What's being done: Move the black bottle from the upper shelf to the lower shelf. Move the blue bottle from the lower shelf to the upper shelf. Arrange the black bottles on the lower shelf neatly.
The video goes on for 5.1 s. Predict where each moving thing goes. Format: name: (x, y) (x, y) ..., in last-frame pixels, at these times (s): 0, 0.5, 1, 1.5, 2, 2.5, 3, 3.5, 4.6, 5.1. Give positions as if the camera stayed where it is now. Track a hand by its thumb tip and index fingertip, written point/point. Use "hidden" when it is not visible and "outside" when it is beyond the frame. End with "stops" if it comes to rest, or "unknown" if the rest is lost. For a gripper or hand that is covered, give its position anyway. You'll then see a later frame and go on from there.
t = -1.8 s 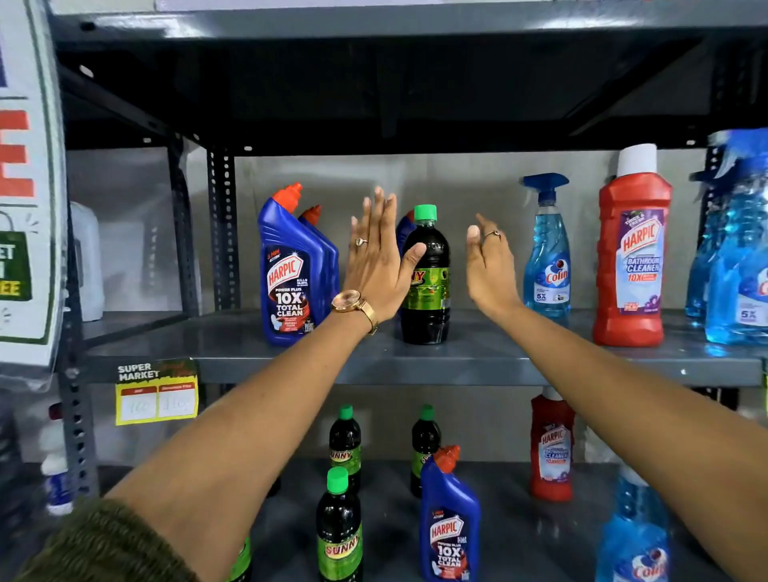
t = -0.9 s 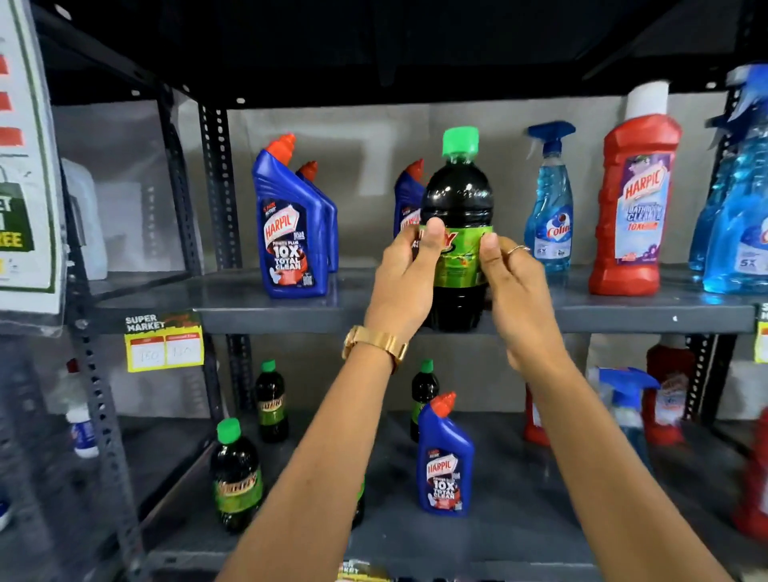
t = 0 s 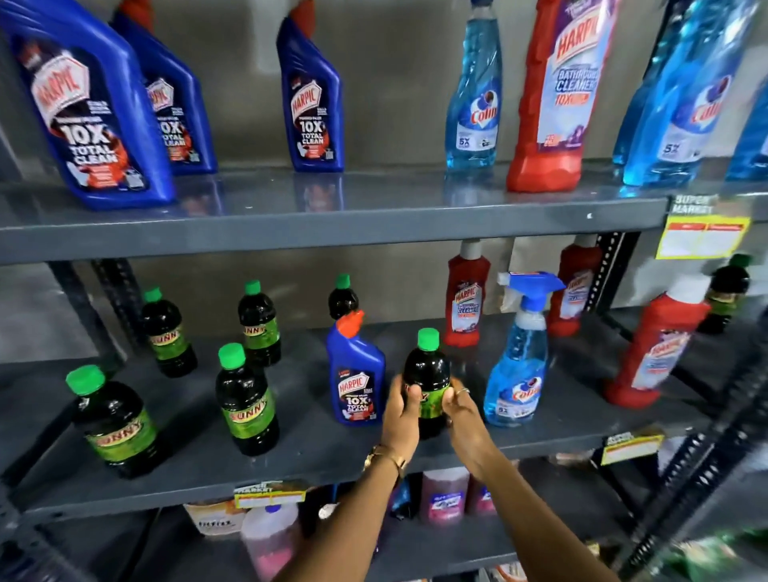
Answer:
black bottle with green cap: (427, 384) (422, 387) (422, 387) (422, 387) (422, 387) (422, 387) (422, 387) (422, 387) (350, 398) (350, 394)
blue Harpic bottle with orange cap: (356, 376) (356, 376) (353, 378) (335, 407) (336, 80) (315, 93) (312, 89) (315, 100) stops
left hand: (422, 382)/(416, 371) (339, 411)/(340, 408) (335, 402)/(335, 388) (304, 436)/(306, 420) (277, 123)/(284, 115) (282, 115)/(281, 115) (283, 117)/(273, 111) (372, 344)/(367, 312) (335, 410)/(328, 393) (335, 420)/(310, 417)
right hand: (443, 394)/(433, 377) (383, 428)/(384, 414) (371, 402)/(375, 390) (353, 452)/(364, 422) (367, 153)/(372, 126) (335, 124)/(350, 119) (337, 124)/(354, 114) (438, 356)/(444, 326) (363, 419)/(364, 394) (378, 423)/(393, 395)

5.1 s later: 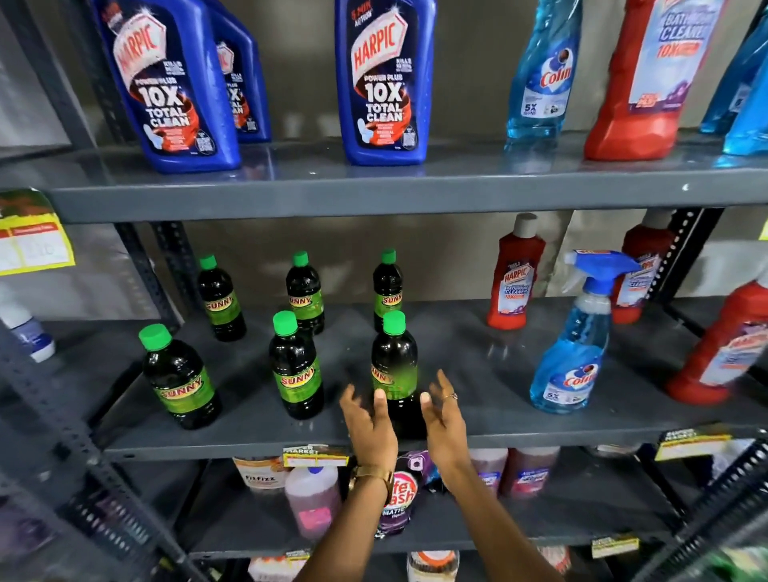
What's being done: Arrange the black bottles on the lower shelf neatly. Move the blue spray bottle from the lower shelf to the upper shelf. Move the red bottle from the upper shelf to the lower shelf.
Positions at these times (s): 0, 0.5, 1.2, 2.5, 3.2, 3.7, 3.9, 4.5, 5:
blue Colin spray bottle: (578, 341) (578, 341) (582, 320) (507, 26) stops
red Harpic bottle with white cap: (654, 58) (654, 58) (654, 58) (654, 58) outside (616, 300) (585, 338) (566, 338) (575, 337)
left hand: (380, 391)/(354, 387) (549, 382)/(525, 364) (594, 392)/(554, 365) (528, 86)/(502, 42) (747, 83)/(708, 50) (602, 351)/(589, 335) (573, 377)/(565, 363) (555, 375)/(544, 362) (576, 378)/(541, 350)
right hand: (422, 397)/(437, 372) (593, 387)/(629, 368) (620, 393)/(623, 357) (683, 31)/(656, 26) outside (629, 343)/(629, 330) (592, 371)/(599, 362) (577, 369)/(577, 354) (592, 364)/(595, 348)

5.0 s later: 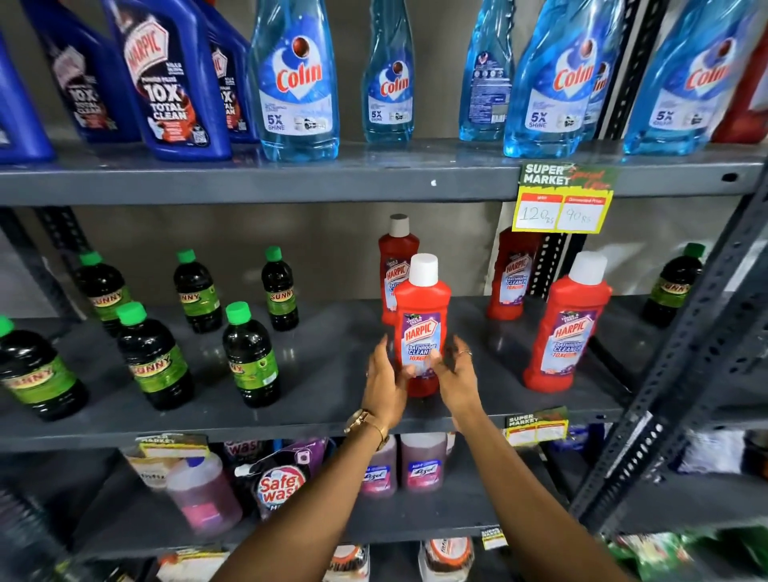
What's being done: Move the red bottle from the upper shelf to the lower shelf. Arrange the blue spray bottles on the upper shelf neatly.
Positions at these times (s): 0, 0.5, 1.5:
blue Colin spray bottle: (294, 58) (294, 58) (408, 24)
left hand: (415, 366)/(392, 341) (316, 119)/(298, 80) (396, 126)/(362, 59)
right hand: (430, 352)/(444, 339) (367, 128)/(384, 108) outside

